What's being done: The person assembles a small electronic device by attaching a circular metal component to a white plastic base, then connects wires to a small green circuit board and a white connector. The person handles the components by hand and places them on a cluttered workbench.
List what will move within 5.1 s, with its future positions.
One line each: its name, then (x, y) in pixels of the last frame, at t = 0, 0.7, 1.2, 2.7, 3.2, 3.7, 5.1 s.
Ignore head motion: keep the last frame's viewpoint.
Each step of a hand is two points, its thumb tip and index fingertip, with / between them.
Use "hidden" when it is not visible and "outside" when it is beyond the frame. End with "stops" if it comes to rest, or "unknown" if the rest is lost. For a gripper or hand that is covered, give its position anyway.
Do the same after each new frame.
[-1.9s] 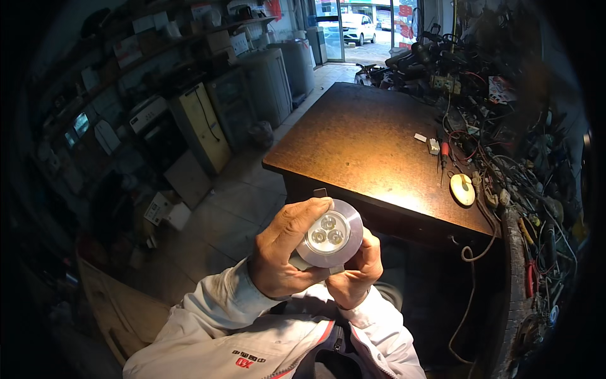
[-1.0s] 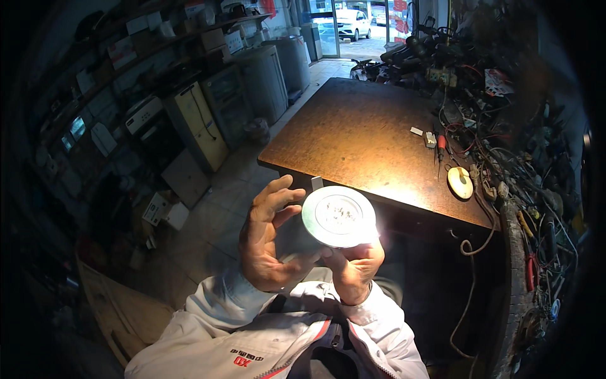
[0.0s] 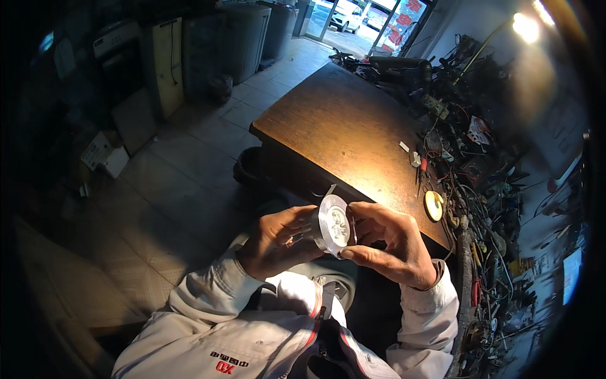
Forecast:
round silver LED downlight: (332, 226) (339, 213) (373, 176) (397, 157) (396, 156) (396, 157) (399, 160)
left hand: (324, 257)/(325, 212) (331, 238)/(322, 199) (367, 202)/(356, 164) (386, 169)/(381, 153) (388, 171)/(382, 151) (390, 172)/(381, 146) (388, 176)/(379, 145)
right hand: (346, 259)/(349, 210) (356, 251)/(346, 182) (385, 204)/(378, 145) (404, 193)/(402, 134) (400, 187)/(403, 135) (409, 196)/(401, 133) (407, 185)/(414, 148)

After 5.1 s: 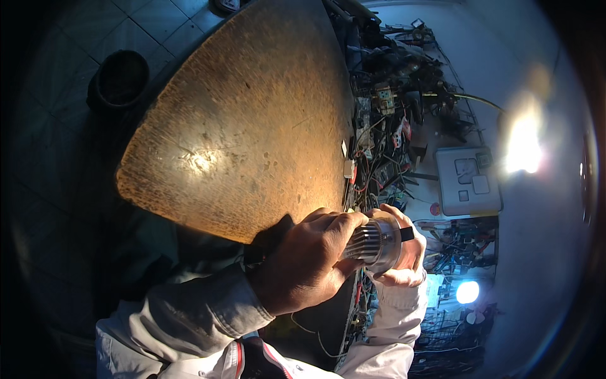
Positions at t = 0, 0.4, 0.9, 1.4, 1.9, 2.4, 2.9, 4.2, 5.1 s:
right hand: (377, 283)/(381, 203) (368, 286)/(381, 204) (358, 280)/(389, 206) (352, 277)/(393, 215) (366, 291)/(389, 205) (351, 275)/(395, 221) (361, 282)/(392, 210) (354, 276)/(391, 220) (395, 269)/(380, 196)

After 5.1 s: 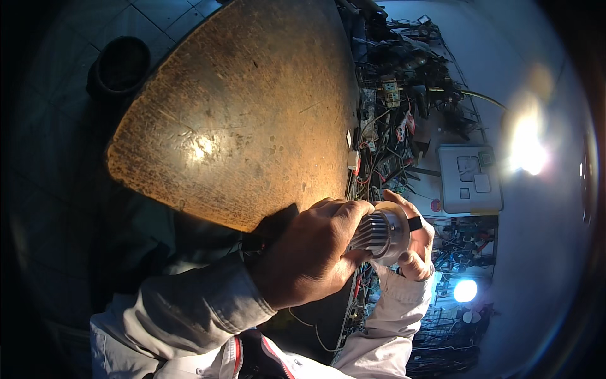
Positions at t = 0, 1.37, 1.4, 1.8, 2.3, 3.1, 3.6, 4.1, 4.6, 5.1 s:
left hand: (368, 256)/(372, 209) (367, 254)/(369, 209) (367, 254)/(369, 208) (367, 254)/(369, 212) (368, 252)/(371, 208) (371, 253)/(372, 209) (369, 250)/(370, 210) (369, 248)/(368, 206) (362, 245)/(361, 218) (367, 236)/(363, 208)
right hand: (402, 265)/(386, 189) (390, 279)/(387, 189) (388, 280)/(386, 189) (372, 286)/(392, 198) (390, 275)/(380, 193) (370, 282)/(396, 198) (396, 277)/(384, 194) (380, 281)/(386, 190) (370, 279)/(390, 197) (376, 271)/(385, 185)

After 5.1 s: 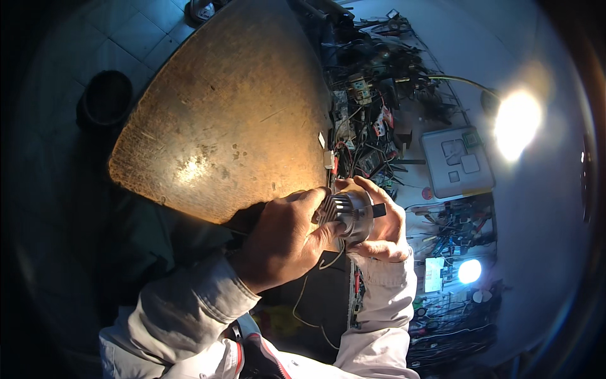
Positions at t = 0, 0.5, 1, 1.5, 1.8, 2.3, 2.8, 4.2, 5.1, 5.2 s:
round silver LED downlight: (347, 215) (346, 213) (351, 211) (350, 211) (350, 211) (351, 212) (352, 213) (353, 215) (352, 209) (351, 201)
left hand: (339, 224)/(332, 199) (333, 223)/(326, 196) (331, 219)/(328, 208) (330, 213)/(326, 209) (334, 212)/(325, 206) (338, 218)/(330, 207) (341, 220)/(331, 210) (343, 223)/(330, 210) (344, 215)/(339, 205) (337, 203)/(342, 196)
right hand: (355, 257)/(353, 175) (342, 259)/(353, 178) (359, 255)/(354, 170) (356, 257)/(357, 175) (354, 255)/(356, 174) (357, 255)/(358, 172) (362, 254)/(358, 170) (366, 253)/(347, 181) (400, 219)/(358, 201) (375, 240)/(379, 184)

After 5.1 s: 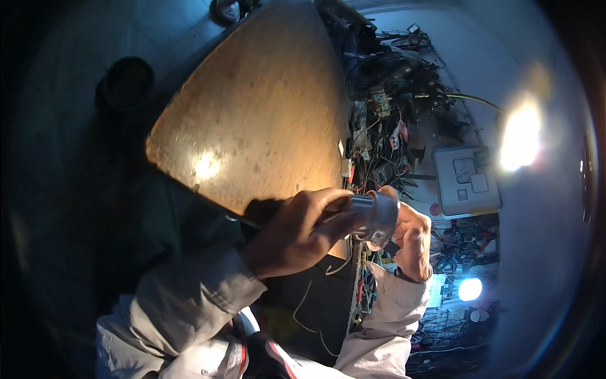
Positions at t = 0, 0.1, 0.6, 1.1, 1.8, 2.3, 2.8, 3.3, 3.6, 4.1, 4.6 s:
round silver LED downlight: (371, 218) (373, 209) (346, 211) (265, 280) (242, 282) (242, 272) (254, 275) (252, 277) (254, 277) (253, 287) (251, 286)
left hand: (364, 222)/(358, 213) (361, 210)/(363, 204) (310, 194)/(336, 192) (223, 240)/(243, 236) (224, 270)/(232, 264) (231, 280)/(224, 257) (245, 281)/(236, 250) (238, 285)/(233, 250) (241, 290)/(240, 253) (241, 299)/(247, 272) (249, 311)/(250, 268)
right hand: (419, 230)/(375, 211) (393, 249)/(398, 195) (340, 259)/(373, 169) (291, 317)/(320, 247) (249, 307)/(271, 254) (242, 295)/(270, 251) (252, 298)/(278, 252) (253, 301)/(279, 252) (253, 300)/(280, 252) (252, 307)/(275, 258) (251, 313)/(269, 258)

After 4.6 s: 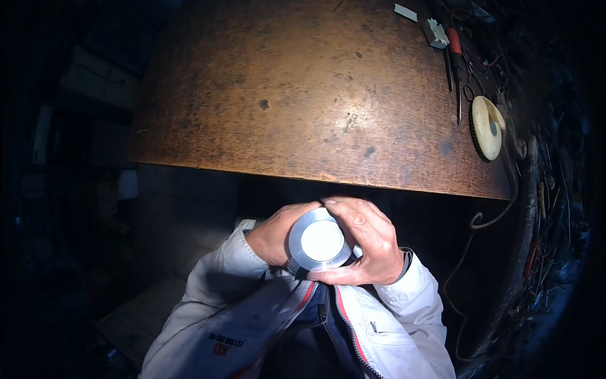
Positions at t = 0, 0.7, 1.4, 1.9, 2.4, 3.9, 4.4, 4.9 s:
round silver LED downlight: (321, 241) (316, 227) (310, 225) (315, 242) (318, 241) (318, 241) (317, 237) (316, 225)
left hand: (325, 272)/(338, 219) (332, 246)/(334, 212) (321, 237)/(331, 211) (330, 261)/(343, 238) (333, 241)/(331, 223) (335, 259)/(325, 228) (333, 245)/(335, 219) (326, 235)/(335, 213)
right hand: (310, 273)/(326, 204) (327, 232)/(338, 219) (309, 274)/(338, 193) (303, 279)/(303, 205) (305, 248)/(307, 198) (310, 248)/(306, 205) (303, 250)/(302, 201) (363, 224)/(366, 201)

